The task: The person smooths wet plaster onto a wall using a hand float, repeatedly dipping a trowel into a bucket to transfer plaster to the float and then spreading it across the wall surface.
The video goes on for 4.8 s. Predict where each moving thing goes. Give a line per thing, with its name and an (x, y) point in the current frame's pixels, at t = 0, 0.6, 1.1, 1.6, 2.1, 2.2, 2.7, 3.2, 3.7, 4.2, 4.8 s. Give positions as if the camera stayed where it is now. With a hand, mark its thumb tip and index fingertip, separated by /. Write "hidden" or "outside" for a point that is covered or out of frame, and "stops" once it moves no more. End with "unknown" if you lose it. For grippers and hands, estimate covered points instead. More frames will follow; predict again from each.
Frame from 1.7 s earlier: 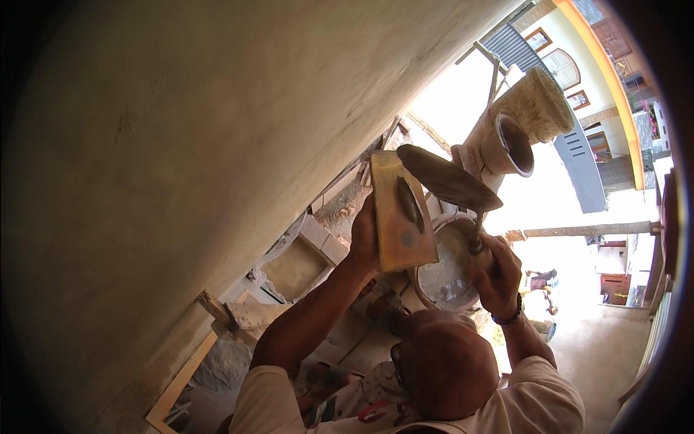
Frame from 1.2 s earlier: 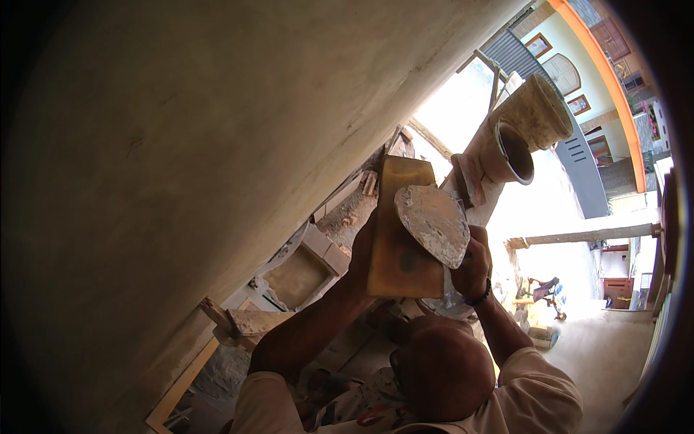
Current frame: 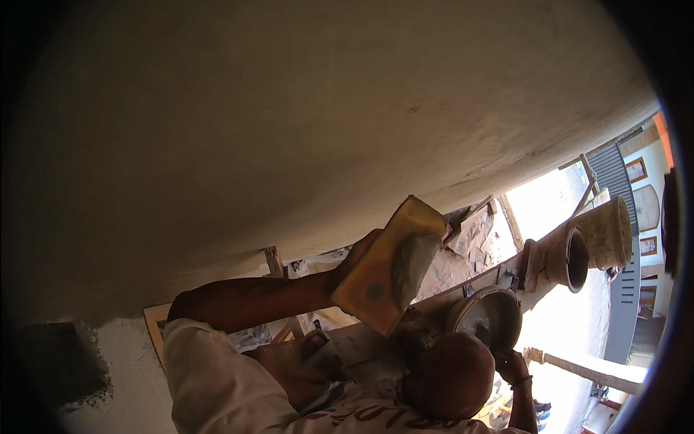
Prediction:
rectangular yellow plastering float: (390, 266) (257, 292) (220, 288) (213, 268) (224, 265) (223, 261) (185, 252) (181, 274) (215, 262) (159, 264) (174, 294)
left hand: (388, 242)/(413, 249) (231, 286)/(246, 273) (213, 299)/(208, 282) (208, 282)/(206, 269) (216, 274)/(213, 260) (214, 271)/(214, 258) (176, 261)/(182, 254) (168, 278)/(171, 261) (207, 274)/(218, 266) (148, 273)/(156, 258) (166, 306)/(164, 289)
right hand: (495, 363)/(494, 357) (502, 223)/(505, 201) (452, 70)/outside (471, 73)/(444, 2) (470, 77)/(448, 4) (465, 74)/(440, 8) (454, 87)/(432, 5) (467, 90)/(444, 8) (477, 82)/(461, 6) (463, 87)/(440, 13) (467, 93)/(461, 7)

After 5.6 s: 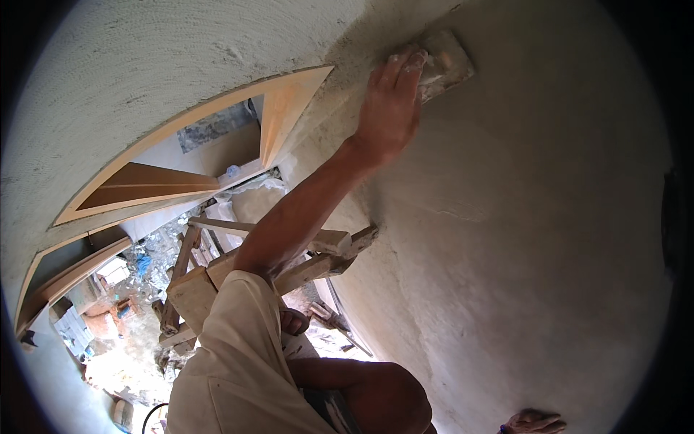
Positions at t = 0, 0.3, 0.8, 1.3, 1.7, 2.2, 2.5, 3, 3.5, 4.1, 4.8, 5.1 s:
rectangular yellow plastering float: (432, 72) (377, 102) (342, 128) (392, 124) (415, 78) (358, 111) (341, 126) (326, 142) (430, 64) (350, 118) (366, 100) (365, 101)
left hand: (414, 91)/(420, 57) (366, 117)/(374, 88) (338, 140)/(342, 117) (374, 138)/(388, 102) (396, 94)/(413, 56) (350, 123)/(360, 98) (339, 136)/(346, 112) (320, 154)/(330, 130) (406, 83)/(428, 45) (343, 131)/(352, 105) (353, 114)/(368, 86) (353, 114)/(368, 87)

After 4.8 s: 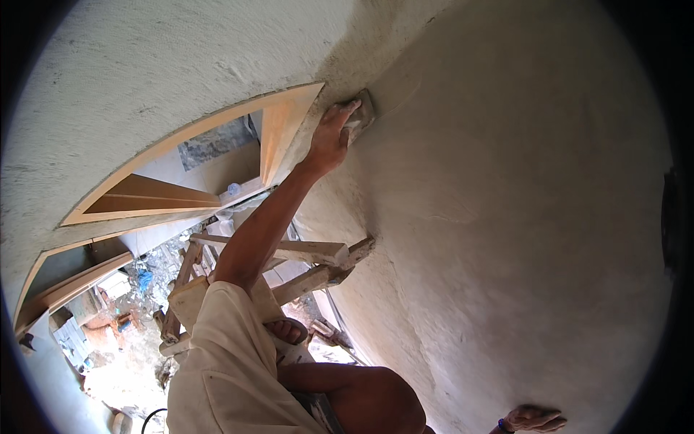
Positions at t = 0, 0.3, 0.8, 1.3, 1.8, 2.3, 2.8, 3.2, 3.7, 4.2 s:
rectangular yellow plastering float: (357, 115) (356, 116) (369, 140) (380, 99) (390, 98) (415, 192) (371, 105) (338, 133) (354, 118) (391, 112)
left hand: (345, 129)/(358, 101) (345, 129)/(358, 102) (358, 156)/(374, 133) (371, 114)/(385, 83) (388, 120)/(398, 83) (402, 197)/(416, 164) (357, 120)/(371, 90) (326, 148)/(338, 123) (343, 132)/(358, 101) (391, 137)/(397, 105)

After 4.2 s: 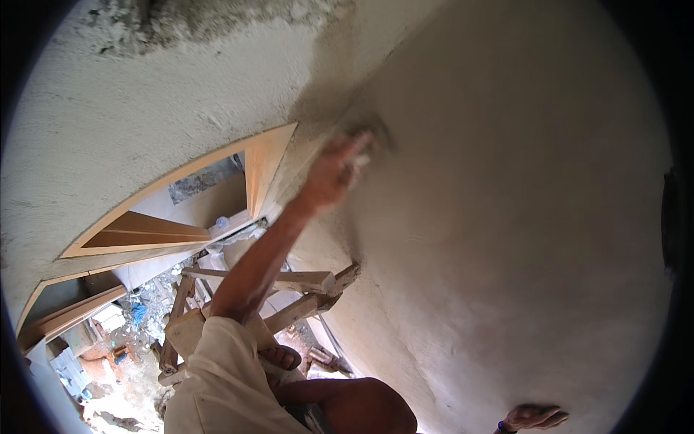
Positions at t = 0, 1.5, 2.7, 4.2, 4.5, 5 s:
rectangular yellow plastering float: (364, 144) (490, 36) (503, 43) (509, 23) (509, 28) (356, 135)
left hand: (366, 169)/(371, 137) (454, 62)/(474, 17) (457, 55)/(496, 8) (462, 39)/outside (482, 40)/(502, 1) (342, 152)/(357, 121)

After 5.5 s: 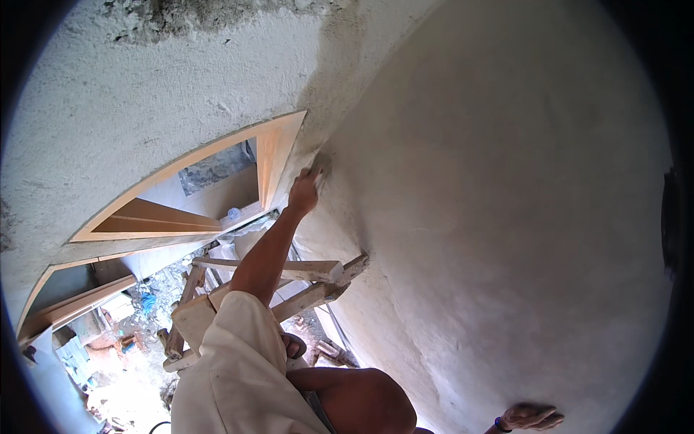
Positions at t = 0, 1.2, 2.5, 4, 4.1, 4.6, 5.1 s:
rectangular yellow plastering float: (319, 174) (335, 214) (417, 292) (397, 247) (434, 268) (390, 250) (378, 266)
left hand: (312, 187)/(318, 167) (332, 204)/(334, 189) (410, 280)/(416, 261) (400, 250)/(388, 223) (426, 276)/(417, 241) (394, 258)/(383, 234) (384, 265)/(370, 245)

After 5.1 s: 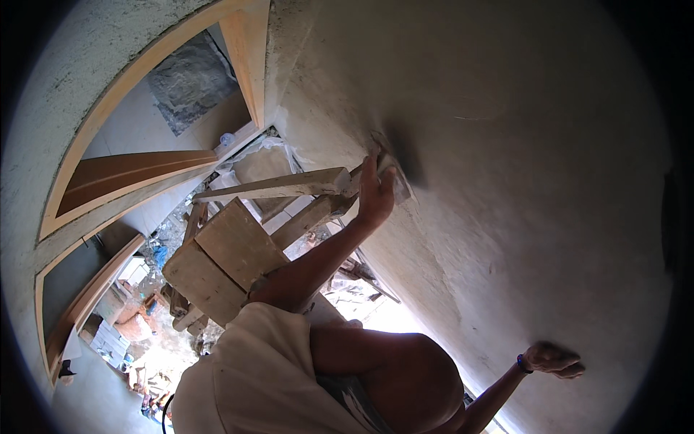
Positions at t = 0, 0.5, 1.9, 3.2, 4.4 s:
rectangular yellow plastering float: (391, 170) (461, 238) (415, 243) (400, 183) (428, 129)
left hand: (399, 170)/(380, 146) (453, 246)/(447, 204) (415, 242)/(403, 208) (397, 184)/(382, 147) (428, 142)/(409, 100)

